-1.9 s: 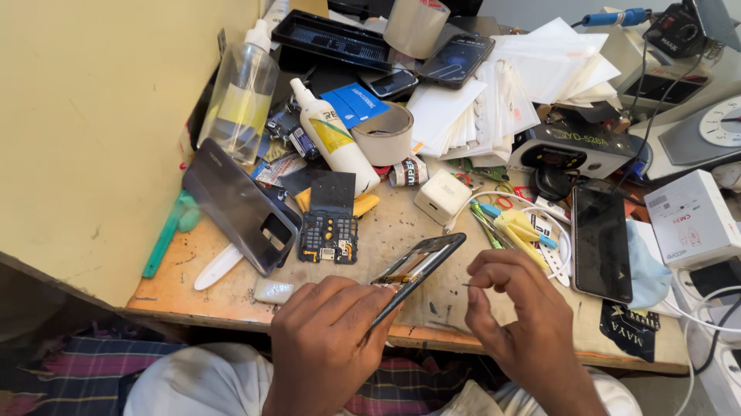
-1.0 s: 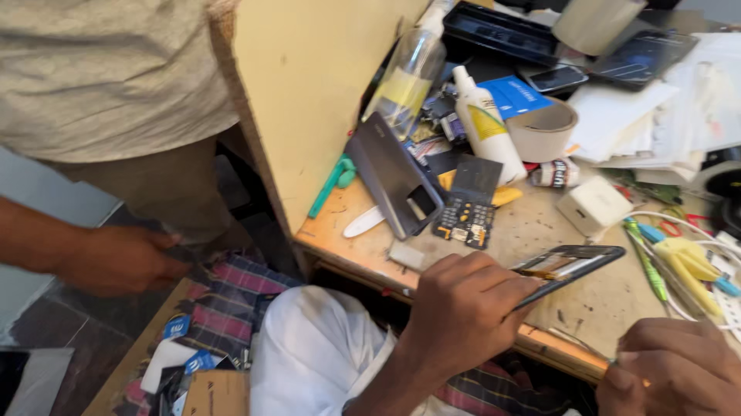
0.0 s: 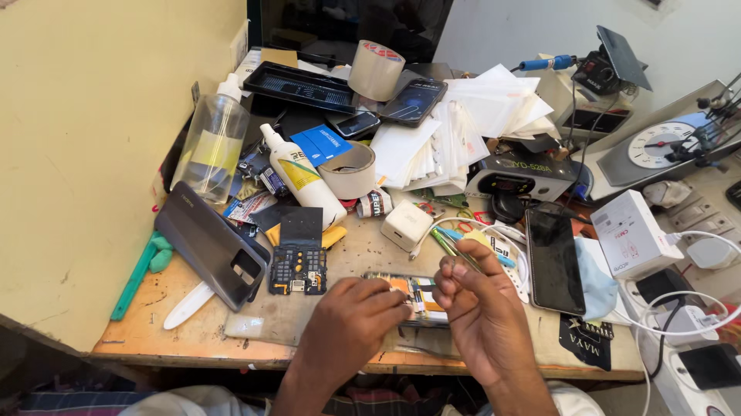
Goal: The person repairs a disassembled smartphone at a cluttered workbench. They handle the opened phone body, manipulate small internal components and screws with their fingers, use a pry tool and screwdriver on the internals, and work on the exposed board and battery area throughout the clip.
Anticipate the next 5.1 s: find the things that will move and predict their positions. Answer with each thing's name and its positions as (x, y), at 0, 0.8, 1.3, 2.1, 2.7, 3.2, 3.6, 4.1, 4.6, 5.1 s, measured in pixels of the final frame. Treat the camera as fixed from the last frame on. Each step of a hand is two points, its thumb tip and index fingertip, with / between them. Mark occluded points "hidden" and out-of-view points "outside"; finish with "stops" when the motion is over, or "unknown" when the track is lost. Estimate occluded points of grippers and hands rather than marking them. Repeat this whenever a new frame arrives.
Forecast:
opened smartphone body with exposed board: (419, 300) (380, 289) stops
tiny thin teal phone component: (447, 265) (361, 316) (242, 380) outside outside (217, 404) (221, 376) (206, 352) (200, 363) (199, 363)
left hand: (395, 323)/(407, 312) (337, 325)/(331, 309) (216, 391)/(206, 391) outside outside outside (178, 399)/(193, 383) (187, 370)/(197, 360) (181, 378)/(179, 365) (175, 377)/(174, 365)
right hand: (461, 273)/(462, 251) (385, 324)/(391, 300) (268, 381)/(269, 346) outside outside (219, 410)/(229, 396) (246, 382)/(249, 369) (243, 370)/(230, 358) (221, 376)/(193, 383) (223, 382)/(194, 381)

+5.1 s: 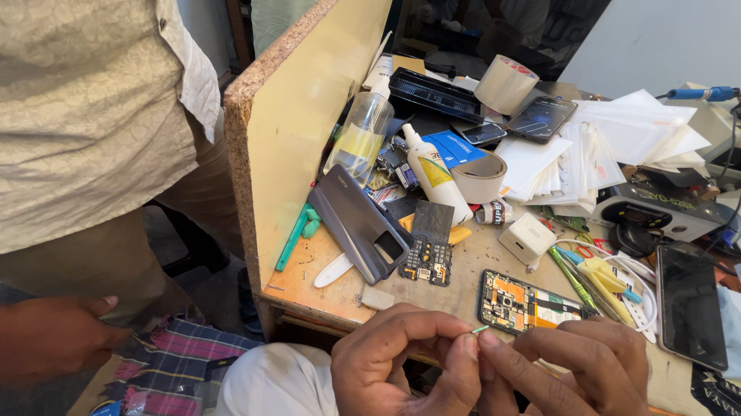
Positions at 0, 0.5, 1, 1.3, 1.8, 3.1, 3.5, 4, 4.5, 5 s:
opened smartphone body with exposed board: (536, 310) (536, 310) (536, 310) (536, 310) (536, 310) (538, 271) (518, 269) (488, 266) (519, 290) (515, 289)
tiny thin teal phone component: (479, 330) (486, 328) (505, 354) (531, 356) (559, 346) (569, 280) (567, 268) (518, 250) (512, 262) (524, 274)
left hand: (467, 338)/(462, 327) (474, 336)/(467, 329) (491, 353)/(484, 343) (516, 354)/(510, 334) (499, 338)/(535, 258) (518, 268)/(509, 246) (515, 275)/(505, 254) (506, 287)/(495, 264) (502, 284)/(505, 255) (517, 277)/(514, 267)
right hand: (478, 353)/(488, 346) (514, 344)/(523, 341) (510, 355)/(519, 338) (545, 355)/(555, 350) (570, 355)/(572, 349) (576, 289)/(583, 281) (573, 281)/(584, 275) (529, 264)/(525, 263) (518, 275)/(527, 262) (527, 287)/(535, 275)

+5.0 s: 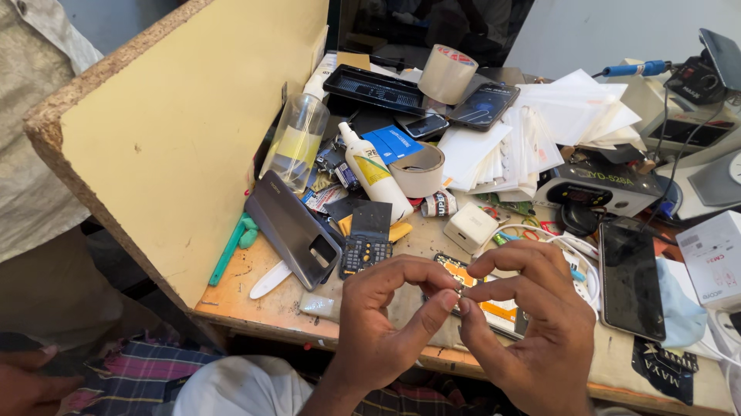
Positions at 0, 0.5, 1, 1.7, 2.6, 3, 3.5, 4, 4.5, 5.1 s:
tiny thin teal phone component: (459, 294) (471, 307) (471, 330) (475, 326) (363, 306) (361, 308) (356, 314) (358, 309) stops
left hand: (450, 298)/(449, 287) (460, 312)/(461, 300) (458, 323)/(461, 329) (467, 334)/(463, 324) (240, 288)/(232, 282) (235, 286)/(231, 301) (229, 301)/(215, 284) (231, 320)/(229, 297) (238, 327)/(235, 323) (276, 300)/(287, 296)
right hand: (464, 306)/(470, 293) (474, 315)/(486, 299) (470, 342)/(478, 319) (489, 332)/(486, 317) (371, 308)/(371, 301) (370, 311)/(370, 303) (366, 318)/(366, 310) (366, 313)/(367, 305) stops

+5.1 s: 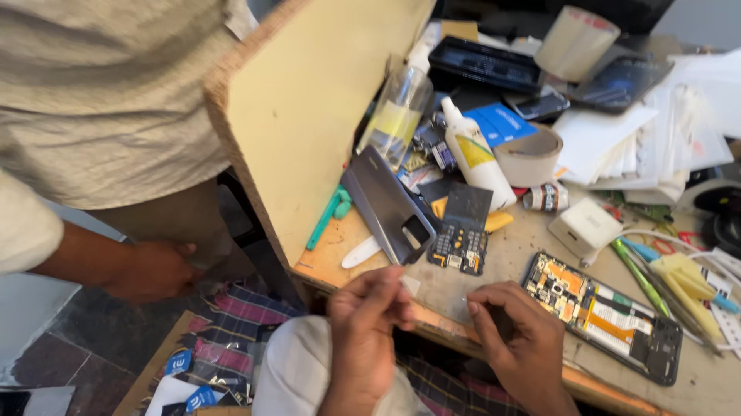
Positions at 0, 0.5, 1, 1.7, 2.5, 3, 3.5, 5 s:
left hand: (383, 278)/(393, 276) (480, 261)/(467, 250) (483, 265)/(471, 250) (559, 319)/(541, 301) (252, 334)/(234, 324) (353, 298)/(337, 300) (362, 273)/(356, 262) (376, 290)/(376, 278)
right hand: (471, 304)/(471, 298) (488, 311)/(494, 302) (488, 308)/(493, 303) (487, 325)/(493, 304) (489, 298)/(492, 290) (492, 309)/(493, 302) (528, 333)/(534, 325) (651, 349)/(658, 348)

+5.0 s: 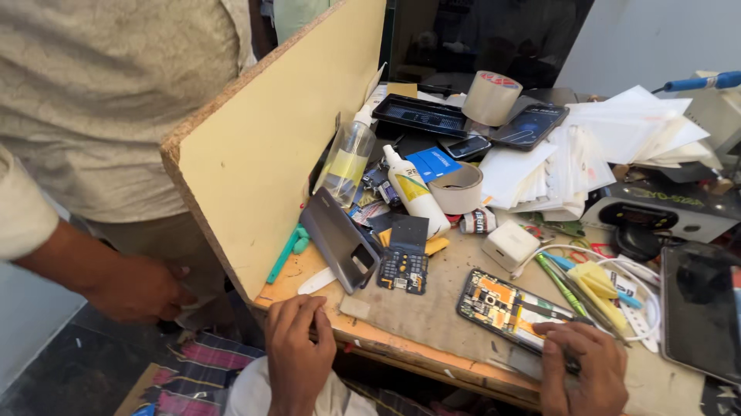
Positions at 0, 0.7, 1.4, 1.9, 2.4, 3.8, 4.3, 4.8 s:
tiny thin teal phone component: hidden hidden hidden hidden hidden (524, 346) (528, 342) (538, 336)
left hand: (321, 311)/(320, 300) (321, 306)/(322, 294) (313, 315)/(316, 302) (315, 316)/(316, 304) (372, 332)/(373, 322) (519, 354)/(516, 338) (521, 350)/(519, 341) (510, 338)/(509, 334)
right hand: (548, 335)/(550, 332) (539, 333)/(540, 328) (536, 341)/(541, 334) (551, 340)/(554, 337) (530, 357)/(533, 351) (530, 352)/(531, 346) (533, 352)/(541, 342) (545, 341)/(551, 336)

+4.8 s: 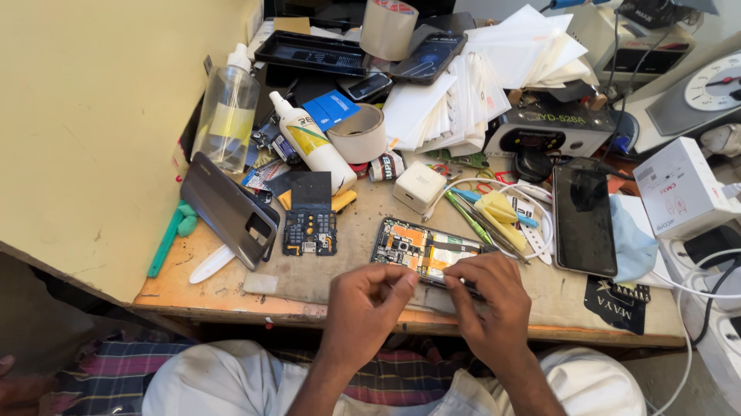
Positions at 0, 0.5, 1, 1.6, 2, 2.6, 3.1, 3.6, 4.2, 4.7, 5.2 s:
opened smartphone body with exposed board: (433, 253) (433, 260) (427, 257) (430, 257) (428, 259) (440, 243) (444, 225) (443, 221) (452, 223) (435, 223) (447, 225)
tiny thin teal phone component: (441, 274) hidden hidden hidden hidden (450, 225) (450, 204) (444, 177) (469, 195) (492, 187) (513, 180)
left hand: (416, 281)/(417, 277) (405, 287)/(401, 225) (402, 287)/(395, 215) (403, 287)/(394, 214) (404, 284)/(396, 214) (424, 260)/(393, 207) (433, 241)/(419, 207) (427, 233)/(415, 217) (427, 237)/(414, 220) (424, 235)/(427, 214) (424, 236)/(426, 218)
right hand: (447, 277)/(452, 271) (447, 265)/(451, 259) (445, 269)/(447, 261) (447, 271)/(451, 265) (446, 260)/(448, 253) (458, 228)/(460, 220) (458, 207)/(461, 201) (451, 181)/(454, 173) (471, 193)/(476, 187) (474, 215)/(480, 213) (520, 189)/(521, 188)

